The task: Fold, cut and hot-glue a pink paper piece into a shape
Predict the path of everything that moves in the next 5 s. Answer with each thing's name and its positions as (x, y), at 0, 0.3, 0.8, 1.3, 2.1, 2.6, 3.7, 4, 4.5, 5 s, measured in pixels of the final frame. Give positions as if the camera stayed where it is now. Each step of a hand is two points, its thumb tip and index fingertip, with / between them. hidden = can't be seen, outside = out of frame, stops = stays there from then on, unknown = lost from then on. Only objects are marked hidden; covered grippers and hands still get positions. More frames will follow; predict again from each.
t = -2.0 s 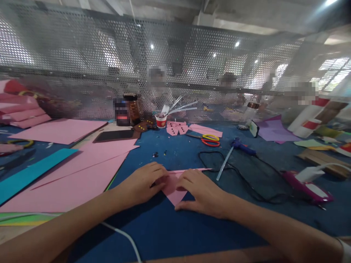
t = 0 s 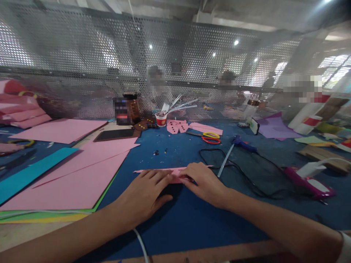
left hand: (171, 196)/(176, 178) (172, 199)/(176, 180) (173, 202)/(178, 179) (172, 202)/(177, 182) (173, 203)/(177, 183) (171, 204)/(176, 184) (171, 202)/(177, 180) stops

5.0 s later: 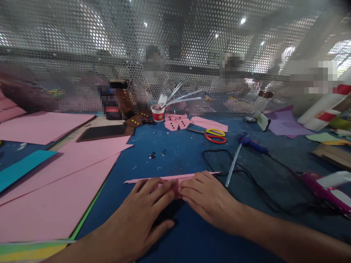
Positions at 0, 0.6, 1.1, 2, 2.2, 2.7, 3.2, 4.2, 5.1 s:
folded pink paper piece: (175, 184) (175, 185) (175, 187) (173, 189) (174, 189) stops
left hand: (171, 222)/(178, 194) (170, 219)/(178, 196) (171, 216)/(174, 203) (170, 217)/(175, 205) (170, 216)/(175, 204) (171, 214)/(171, 205) (169, 216)/(171, 206) (166, 212)/(165, 209) (169, 212)/(174, 205)
right hand: (185, 199)/(181, 195) (186, 199)/(182, 195) (187, 200)/(184, 197) (184, 207)/(183, 203) (186, 206)/(185, 203) (194, 206)/(193, 206) (199, 203)/(195, 206) (203, 199)/(197, 201) (183, 196)/(188, 193)

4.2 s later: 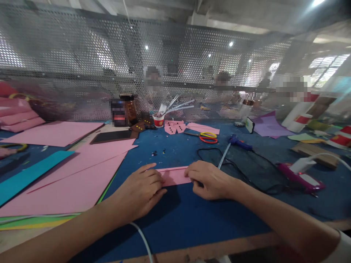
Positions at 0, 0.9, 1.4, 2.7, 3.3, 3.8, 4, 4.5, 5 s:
left hand: (166, 190)/(165, 190) (168, 191)/(172, 187) (170, 194)/(175, 189) (165, 193)/(169, 189) (163, 194)/(170, 188) (167, 183)/(172, 168) (169, 184)/(174, 170) (168, 184)/(173, 169) (163, 181)/(171, 164)
right hand: (196, 182)/(191, 183) (180, 181)/(184, 179) (181, 181)/(182, 178) (195, 180)/(185, 180) (196, 180)/(185, 180) (195, 180)/(184, 181) (194, 163)/(188, 162) (203, 139)/(204, 134) (207, 140)/(206, 134)

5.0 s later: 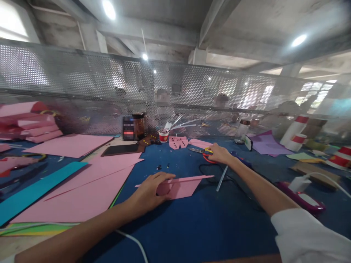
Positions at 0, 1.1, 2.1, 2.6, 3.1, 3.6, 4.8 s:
folded pink paper piece: (178, 188) (172, 183) (173, 186) (161, 163) (158, 160) hidden (164, 166)
scissors with red and yellow handles: (206, 153) (198, 169) (198, 171) (197, 176) (195, 186) (193, 188) (193, 188)
left hand: (168, 194)/(175, 178) (171, 187)/(171, 179) (172, 185)/(170, 192) (160, 164)/(156, 172) (156, 161)/(154, 166) unknown
right hand: (208, 156)/(207, 150) (185, 175)/(194, 173) (186, 174)/(195, 175) (189, 181)/(196, 182) (186, 192)/(199, 193) (185, 196)/(198, 196) (185, 196)/(198, 196)

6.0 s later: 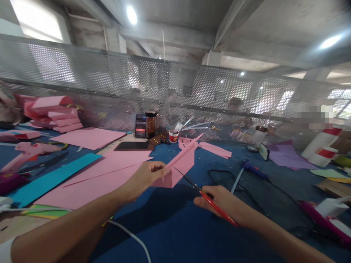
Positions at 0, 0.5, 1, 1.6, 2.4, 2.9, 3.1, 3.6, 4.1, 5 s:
folded pink paper piece: hidden (174, 168) (174, 168) (174, 169) (174, 169) (172, 165) (173, 167) (176, 175) (179, 183) (184, 198)
scissors with red and yellow handles: (205, 195) (205, 195) (204, 195) (205, 195) (205, 196) (225, 188) (222, 168) (209, 160) stops
right hand: (194, 203)/(210, 205) (194, 200)/(211, 206) (194, 201)/(211, 206) (194, 200)/(212, 206) (195, 205)/(211, 207) (217, 198)/(228, 195) (217, 173)/(225, 173) (208, 163)/(210, 162) (211, 176)/(209, 178) (194, 207)/(194, 207)

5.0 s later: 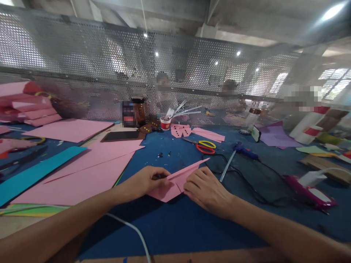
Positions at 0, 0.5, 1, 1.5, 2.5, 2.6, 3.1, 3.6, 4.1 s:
left hand: (172, 182)/(173, 182) (170, 181)/(173, 182) (167, 181)/(173, 180) (169, 186)/(175, 188) (169, 198)/(176, 196) stops

